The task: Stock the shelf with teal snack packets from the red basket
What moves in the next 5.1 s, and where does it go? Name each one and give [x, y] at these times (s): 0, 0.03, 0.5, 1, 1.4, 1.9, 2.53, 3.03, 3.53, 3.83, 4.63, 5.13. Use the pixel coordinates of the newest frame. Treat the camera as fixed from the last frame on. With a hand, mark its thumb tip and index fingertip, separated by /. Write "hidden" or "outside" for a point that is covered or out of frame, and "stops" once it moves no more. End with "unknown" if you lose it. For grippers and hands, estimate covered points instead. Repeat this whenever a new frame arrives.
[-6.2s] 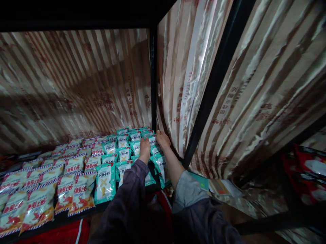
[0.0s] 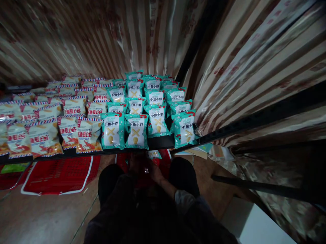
teal snack packet: [145, 166] [145, 166] [146, 166] [147, 165] [151, 174] [164, 192] [163, 193] [164, 185] [163, 180] [149, 168] [151, 168] [154, 167]
right hand: [149, 167]/[145, 161] [148, 166]/[145, 159] [146, 158]/[143, 159] [153, 161]/[149, 155] [159, 167]/[158, 167] [171, 164]/[169, 162] [171, 163]/[168, 161] [173, 157]/[169, 154] [176, 155]/[173, 146] [169, 175]/[164, 164] [164, 189]/[164, 161] [167, 192]/[163, 170]

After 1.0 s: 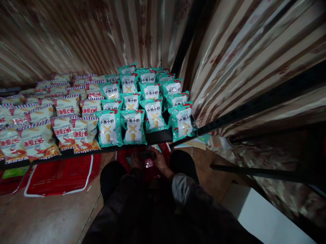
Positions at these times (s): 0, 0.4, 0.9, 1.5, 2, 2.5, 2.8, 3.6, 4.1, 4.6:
teal snack packet: [148, 161] [152, 168] [164, 185] [163, 187] [164, 179] [162, 174] [147, 164] [150, 163] [153, 162] [156, 157]
left hand: [140, 155]/[141, 151] [142, 163]/[142, 161] [152, 172]/[149, 163] [151, 169]/[145, 164] [155, 173]/[152, 163] [160, 184]/[155, 169] [146, 167]/[143, 160] [143, 163]/[142, 156] [145, 160]/[141, 151] [145, 164]/[135, 152]
right hand: [153, 156]/[150, 150] [159, 162]/[158, 161] [170, 158]/[168, 156] [170, 157]/[167, 155] [171, 151]/[167, 148] [175, 148]/[171, 140] [168, 169]/[163, 158] [163, 183]/[163, 155] [167, 186]/[162, 164] [170, 176]/[169, 154]

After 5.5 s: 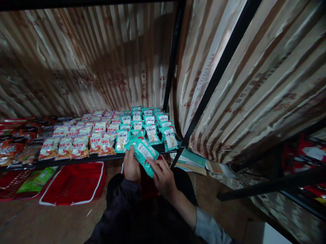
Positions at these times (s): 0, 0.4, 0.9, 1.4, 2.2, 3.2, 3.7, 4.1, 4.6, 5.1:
teal snack packet: [145, 155] [142, 156] [143, 158] [146, 161] [150, 169] [149, 160] [145, 156] [138, 149] [143, 150] [145, 148]
right hand: [156, 170]/[149, 158] [161, 160]/[160, 153] [156, 165]/[157, 165] [157, 167]/[159, 169] [163, 151]/[158, 151] [155, 141]/[155, 143] [153, 136]/[152, 136] [149, 158]/[148, 154] [151, 158]/[151, 154] [153, 157]/[152, 153]

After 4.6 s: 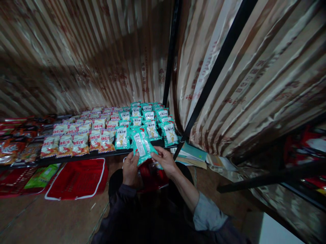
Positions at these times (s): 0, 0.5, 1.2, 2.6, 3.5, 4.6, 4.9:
teal snack packet: [143, 145] [144, 144] [144, 143] [148, 148] [146, 157] [149, 150] [149, 148]
left hand: [140, 152]/[140, 149] [142, 151]/[142, 148] [141, 151]/[141, 147] [148, 161]/[150, 153] [138, 143]/[137, 143] [139, 142]/[139, 143] [146, 150]/[146, 148]
right hand: [151, 153]/[150, 149] [152, 152]/[152, 148] [152, 152]/[153, 146] [153, 154]/[156, 143] [154, 159]/[150, 152] [153, 161]/[155, 152] [153, 160]/[155, 151]

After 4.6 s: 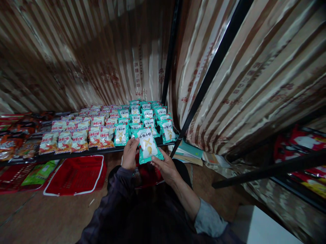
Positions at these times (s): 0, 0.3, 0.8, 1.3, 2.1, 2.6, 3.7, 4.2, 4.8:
left hand: [139, 138]/[138, 139] [146, 145]/[145, 144] [142, 147]/[141, 144] [143, 151]/[141, 145] [146, 157]/[144, 151] [145, 155]/[142, 150] [144, 151]/[142, 146] [145, 151]/[142, 144] [141, 150]/[142, 145]
right hand: [152, 157]/[154, 149] [152, 156]/[154, 148] [150, 156]/[151, 148] [158, 140]/[155, 138] [156, 134]/[155, 137] [157, 138]/[154, 137] [154, 154]/[154, 147] [154, 152]/[154, 145] [154, 151]/[155, 144]

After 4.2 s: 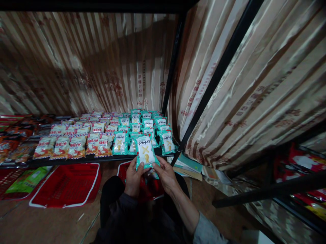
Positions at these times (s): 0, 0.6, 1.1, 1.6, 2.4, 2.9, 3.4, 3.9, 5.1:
teal snack packet: [146, 152] [146, 151] [146, 151] [146, 151] [151, 152] [150, 160] [150, 161] [153, 158] [152, 142]
left hand: [144, 162]/[141, 155] [140, 161]/[141, 155] [141, 160]/[141, 155] [141, 160]/[141, 156] [145, 159]/[141, 155] [145, 151]/[143, 151] [143, 153]/[141, 155] [148, 154]/[145, 154] [149, 152]/[147, 146]
right hand: [153, 163]/[154, 156] [154, 163]/[154, 156] [153, 163]/[154, 156] [153, 163]/[155, 156] [158, 163]/[158, 157] [159, 170]/[158, 163] [159, 172]/[158, 166] [162, 168]/[161, 164] [157, 150]/[159, 147]

